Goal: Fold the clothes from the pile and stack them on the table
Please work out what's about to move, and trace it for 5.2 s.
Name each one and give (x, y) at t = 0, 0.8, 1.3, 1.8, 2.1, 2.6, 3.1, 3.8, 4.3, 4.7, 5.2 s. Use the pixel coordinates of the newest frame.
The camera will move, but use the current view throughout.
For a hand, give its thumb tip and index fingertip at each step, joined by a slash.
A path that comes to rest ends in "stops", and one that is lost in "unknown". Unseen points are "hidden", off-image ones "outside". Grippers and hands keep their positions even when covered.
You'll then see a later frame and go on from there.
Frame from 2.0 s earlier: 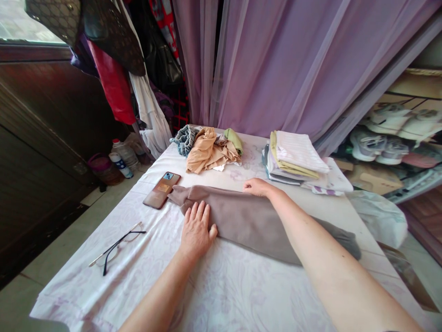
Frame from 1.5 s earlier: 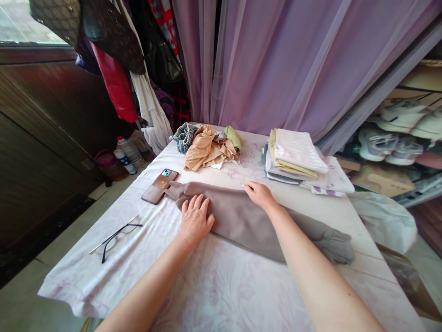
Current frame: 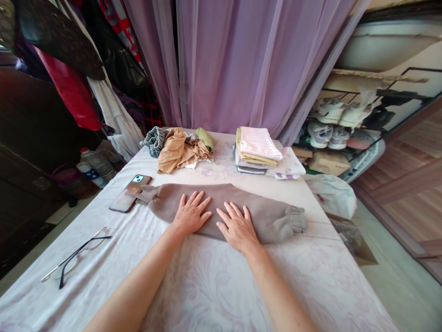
left hand: (211, 212)/(210, 199) (211, 213)/(214, 200) (214, 221)/(216, 203) (214, 222)/(219, 207) (214, 220)/(217, 206) (190, 204)/(188, 191) (191, 205)/(189, 191) (155, 195)/(150, 186) unknown
right hand: (220, 223)/(218, 210) (297, 220)/(299, 223) (295, 215)/(297, 219) (238, 209)/(236, 198) (250, 214)/(251, 202) (251, 214)/(251, 202) (226, 215)/(226, 201) (227, 215)/(227, 204) stops

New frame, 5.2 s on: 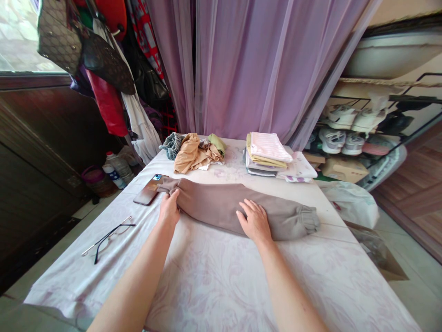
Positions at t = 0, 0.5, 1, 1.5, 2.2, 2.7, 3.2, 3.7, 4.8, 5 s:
gray-brown cuffed pants: (232, 207) (245, 209) (250, 204) (259, 208) (261, 210) (277, 213) (259, 164) (235, 201) stops
left hand: (179, 190)/(177, 187) (234, 190)/(234, 179) (269, 224)/(278, 209) (231, 228)/(236, 207) (236, 218)/(230, 202) (244, 206)/(252, 204) (197, 186)/(207, 186) (198, 189)/(194, 179) (222, 188)/(220, 180) (222, 188)/(219, 180)
right hand: (240, 211)/(239, 203) (259, 201)/(252, 193) (273, 202)/(272, 198) (299, 206)/(299, 203) (300, 210)/(306, 200) (242, 196)/(246, 194) (273, 151)/(267, 148) (270, 207)/(273, 198) (252, 201)/(255, 193) (247, 199)/(248, 190)

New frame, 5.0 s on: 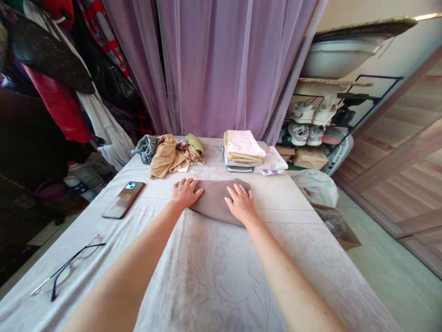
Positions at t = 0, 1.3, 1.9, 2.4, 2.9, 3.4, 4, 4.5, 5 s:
gray-brown cuffed pants: (216, 199) (219, 201) (215, 201) (219, 200) (218, 199) (219, 194) (230, 198) (222, 213) (220, 217)
left hand: (202, 190)/(200, 182) (202, 191)/(199, 181) (202, 190)/(199, 181) (196, 195)/(197, 186) (219, 223)/(223, 209) (194, 203)/(199, 192) (195, 197)/(195, 192) (201, 191)/(204, 185) (217, 203)/(215, 192)
right hand: (228, 198)/(228, 188) (235, 179)/(236, 182) (227, 194)/(230, 186) (254, 203)/(247, 198) (252, 226)/(241, 213) (249, 200)/(244, 194) (258, 182)/(255, 186) (248, 192)/(248, 188) (233, 202)/(235, 193)

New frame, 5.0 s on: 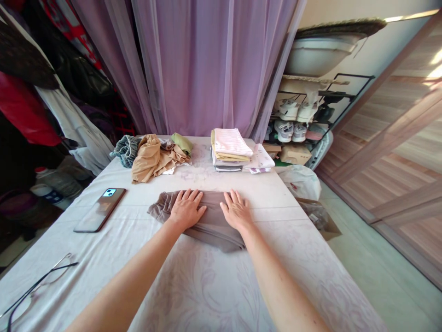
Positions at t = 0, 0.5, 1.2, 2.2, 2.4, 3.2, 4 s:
left hand: (205, 206)/(204, 193) (187, 200)/(188, 194) (177, 201)/(169, 202) (176, 200)/(168, 201) (176, 195)/(169, 191) (170, 195)/(167, 185) (199, 207)/(199, 196)
right hand: (222, 203)/(224, 193) (238, 201)/(235, 195) (238, 203)/(233, 200) (237, 204)/(232, 201) (237, 204)/(232, 200) (234, 205)/(230, 199) (229, 235)/(231, 216)

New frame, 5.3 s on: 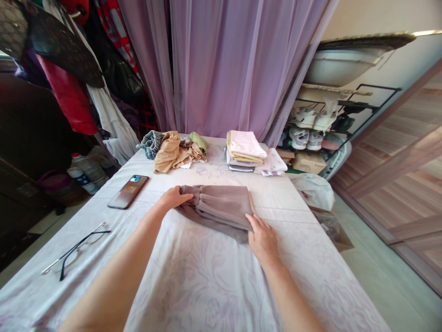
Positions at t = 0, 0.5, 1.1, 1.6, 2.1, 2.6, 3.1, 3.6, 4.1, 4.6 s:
gray-brown cuffed pants: (218, 208) (216, 188) (210, 194) (209, 193) (210, 193) (207, 195) (204, 195) (206, 195) (206, 195) (211, 195)
left hand: (192, 195)/(183, 193) (183, 177)/(179, 168) (193, 200)/(201, 195) (189, 198)/(194, 197) (194, 189)/(197, 187) (201, 196)/(202, 184) (199, 198)/(203, 188) stops
right hand: (254, 231)/(245, 215) (254, 209)/(247, 192) (243, 214)/(243, 209) (244, 216)/(236, 212) (239, 213)/(237, 211) (220, 182)/(219, 174) (212, 189)/(215, 181) (211, 190)/(215, 181) (219, 196)/(221, 187) (233, 195)/(234, 186)

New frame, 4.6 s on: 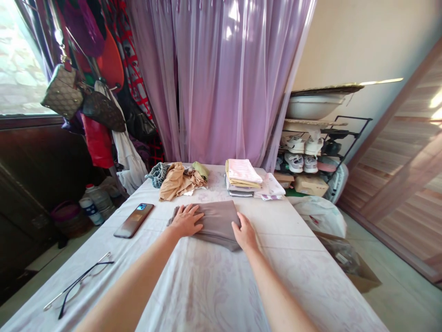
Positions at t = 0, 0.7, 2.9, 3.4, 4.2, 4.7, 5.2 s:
gray-brown cuffed pants: (213, 222) (210, 224) (209, 181) (209, 185) (211, 184) stops
crumpled tan garment: (177, 181) (177, 181) hidden (163, 182) (169, 183) stops
left hand: (202, 226)/(204, 215) (183, 206)/(175, 203) unknown
right hand: (235, 221)/(236, 212) (236, 223)/(236, 215) (215, 165)/(218, 163) (207, 201)/(206, 191) (236, 196)/(234, 198) (234, 194)/(232, 197) (232, 194)/(230, 197)

